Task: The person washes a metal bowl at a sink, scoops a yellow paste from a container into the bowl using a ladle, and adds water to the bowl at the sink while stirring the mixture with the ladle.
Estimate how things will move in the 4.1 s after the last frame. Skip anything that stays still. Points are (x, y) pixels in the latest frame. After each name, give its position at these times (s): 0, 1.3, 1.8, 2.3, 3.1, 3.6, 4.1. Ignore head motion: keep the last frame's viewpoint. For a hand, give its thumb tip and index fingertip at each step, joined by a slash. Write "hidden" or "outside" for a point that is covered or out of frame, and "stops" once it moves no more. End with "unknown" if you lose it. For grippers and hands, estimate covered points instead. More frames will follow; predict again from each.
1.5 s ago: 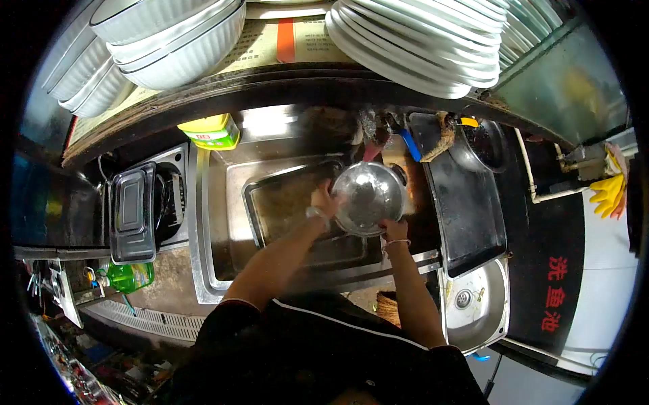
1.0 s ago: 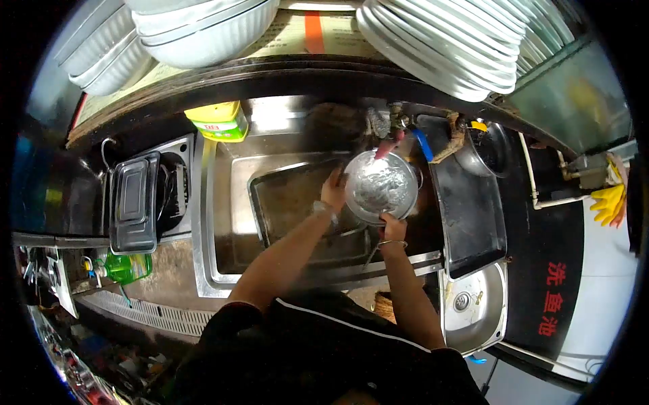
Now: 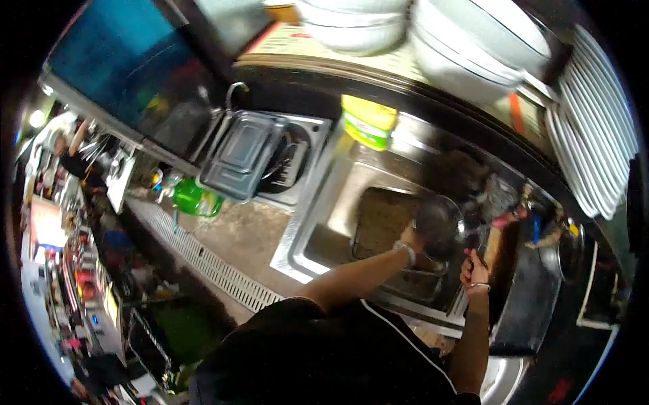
round metal bowl: (439, 227) (445, 220) (463, 241) (466, 238) (481, 233) (469, 232) (347, 220)
long metal ladle: (473, 255) (431, 208) hidden hidden (497, 318) (501, 295) hidden
left hand: (421, 224)/(422, 219) (424, 209)/(432, 223) (446, 258)/(444, 249) (435, 257)/(443, 247) (462, 248)/(465, 237) (454, 241)/(447, 232) (320, 237)/(331, 212)
right hand: (470, 255)/(467, 251) (426, 239)/(428, 220) (449, 225)/(459, 214) (442, 222)/(445, 212) (482, 327)/(484, 321) (487, 308)/(487, 302) (544, 226)/(548, 200)

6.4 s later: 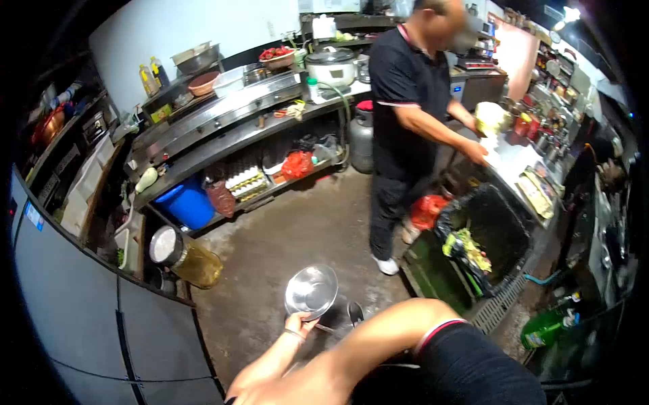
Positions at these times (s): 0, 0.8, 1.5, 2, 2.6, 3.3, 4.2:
round metal bowl: (311, 292) (247, 127) (365, 86) (414, 75) (467, 74) (491, 69) (513, 71)
long metal ladle: (324, 328) (262, 142) (399, 122) (450, 110) (483, 99) hidden (526, 91)
left hand: (301, 310)/(303, 307) (249, 138)/(248, 137) (360, 89)/(362, 90) (411, 77)/(410, 77) (462, 74)/(463, 76) (488, 69)/(488, 69) (511, 70)/(512, 71)
right hand: (293, 393)/(273, 395) (277, 145)/(269, 144) (396, 123)/(393, 123) (447, 114)/(446, 114) (481, 101)/(480, 101) (505, 109)/(505, 110) (525, 91)/(525, 91)

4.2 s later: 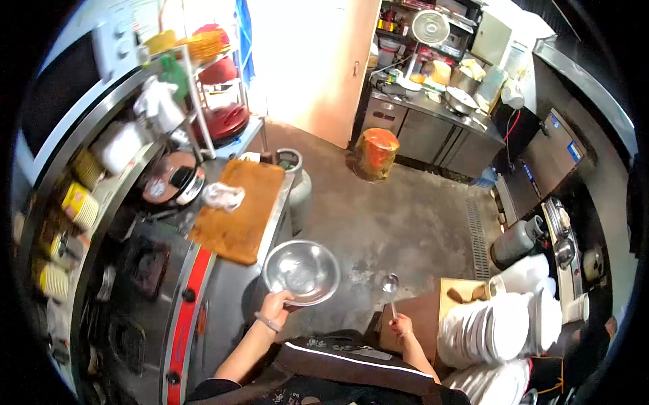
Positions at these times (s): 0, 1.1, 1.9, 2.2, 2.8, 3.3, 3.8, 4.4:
round metal bowl: (301, 272) (306, 100) (256, 101) (242, 114) (231, 141) (219, 150) stops
long metal ladle: (392, 301) (337, 91) (249, 96) (233, 111) (226, 137) hidden hidden hidden
lidded white bucket with yellow labels: hidden hidden (226, 155) (226, 155) (226, 161) (225, 162) (230, 153) (251, 156)
left hand: (291, 295)/(294, 291) (306, 103)/(307, 105) (259, 102)/(259, 105) (239, 117)/(242, 118) (234, 157)/(236, 160) (231, 152)/(233, 156) (238, 138)/(239, 144) (254, 130)/(253, 137)
right hand: (393, 319)/(390, 316) (347, 95)/(346, 96) (257, 95)/(258, 98) (247, 107)/(247, 108) (238, 136)/(238, 135) (226, 149)/(226, 149) stops

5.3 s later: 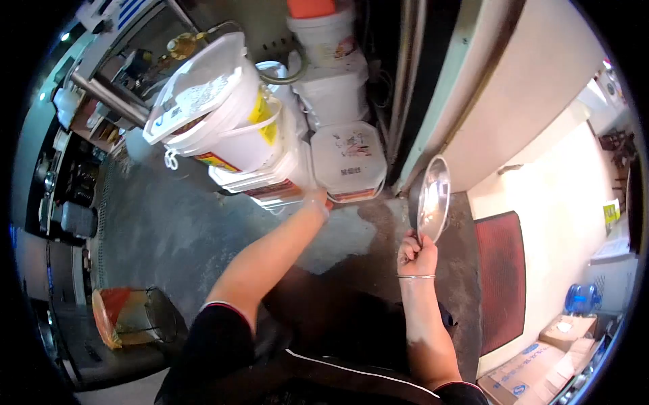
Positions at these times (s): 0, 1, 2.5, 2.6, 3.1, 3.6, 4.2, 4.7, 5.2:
round metal bowl: (433, 199) (419, 195) (438, 197) (441, 194) (461, 204) (460, 202) (468, 209) (470, 208) (491, 257)
white octagonal printed lid: (348, 157) (341, 146) (344, 95) (343, 110) (366, 252) (370, 263) stops
plastic bag of yellow paste: hidden hidden (346, 167) (346, 167) (346, 167) (346, 167) (350, 165) (348, 162) (388, 216)
left hand: (324, 185)/(325, 186) (315, 154)/(315, 155) (311, 91)/(323, 97) (316, 111)/(329, 116) (336, 256)/(341, 258) (365, 236)/(359, 231) (365, 167)/(357, 157) (345, 114)/(341, 114) (435, 143)/(431, 145)
right hand: (421, 230)/(416, 230) (415, 228)/(410, 226) (430, 229)/(422, 228) (433, 228)/(424, 227) (452, 234)/(443, 230) (450, 233)/(441, 228) (460, 244)/(448, 240) (463, 245)/(453, 241) (484, 288)/(479, 287)

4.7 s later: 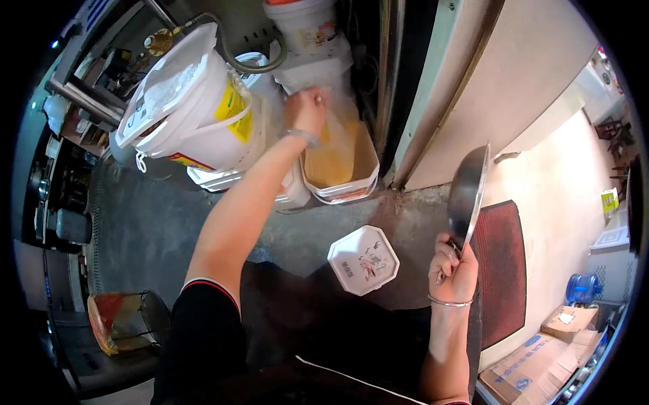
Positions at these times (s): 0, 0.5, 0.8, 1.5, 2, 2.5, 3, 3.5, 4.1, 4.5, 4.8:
round metal bowl: (469, 196) (492, 249) (466, 282) (455, 307) (451, 303) stops
long metal ladle: hidden hidden hidden (481, 311) (512, 250) (530, 228) (529, 263) (501, 204) (484, 204) (460, 201) (457, 199)
plastic bag of yellow paste: (332, 150) (376, 207) (423, 257) (441, 245) (439, 244) (434, 239) stops
white octagonal tub with orange label: (341, 165) (341, 165) (341, 165) (341, 165) (341, 165) (341, 165) (342, 183) (307, 236) (301, 233) (256, 250) (188, 253)
left hand: (327, 98)/(323, 99) (426, 120)/(422, 124) (453, 224)/(449, 225) (404, 265)/(411, 266) (415, 281)/(420, 282) (382, 197)/(385, 200) (335, 223)/(341, 221) (271, 260)/(283, 255) (264, 256)/(277, 250) (221, 257)/(227, 260) (169, 256)/(170, 263)
right hand: (462, 238)/(451, 234) (486, 283)/(480, 282) (457, 307)/(457, 311) (452, 324)/(455, 326) (472, 285)/(486, 274) (500, 244)/(496, 247) (494, 284)/(497, 277) (473, 249)/(471, 235) (454, 255)/(453, 242) (437, 256)/(435, 244) (436, 254)/(434, 243)

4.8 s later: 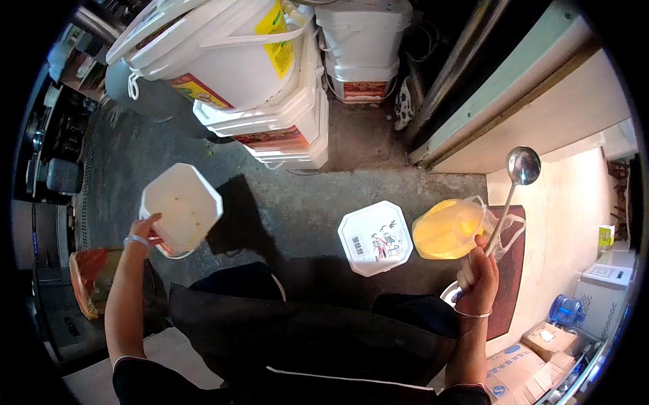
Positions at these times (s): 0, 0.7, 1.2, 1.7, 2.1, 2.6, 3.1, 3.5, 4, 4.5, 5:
long metal ladle: (510, 196) (530, 223) (520, 224) (516, 220) (520, 222) (516, 216) (501, 211) (517, 224) (511, 216) (519, 226) (513, 222)
white octagonal tub with orange label: (180, 210) (163, 174) (175, 191) (176, 184) (156, 175) (199, 200) (309, 215) (344, 204) (151, 191) (172, 193) (207, 202)
left hand: (158, 211)/(159, 219) (188, 204)/(177, 188) (200, 214)/(188, 197) (191, 203)/(184, 187) (181, 198)/(169, 184) (168, 201)/(167, 199) (267, 200)/(264, 187) (301, 189)/(298, 172) (180, 207)/(175, 193) (195, 212)/(186, 197) (171, 203)/(167, 203)
right hand: (480, 250)/(477, 238) (499, 268)/(496, 255) (496, 265)/(492, 253) (494, 263)/(490, 250) (497, 263)/(493, 250) (495, 258)/(489, 245) (487, 255)/(480, 241) (497, 264)/(491, 250) (493, 260)/(487, 245) (498, 264)/(494, 252) (495, 261)/(489, 247)

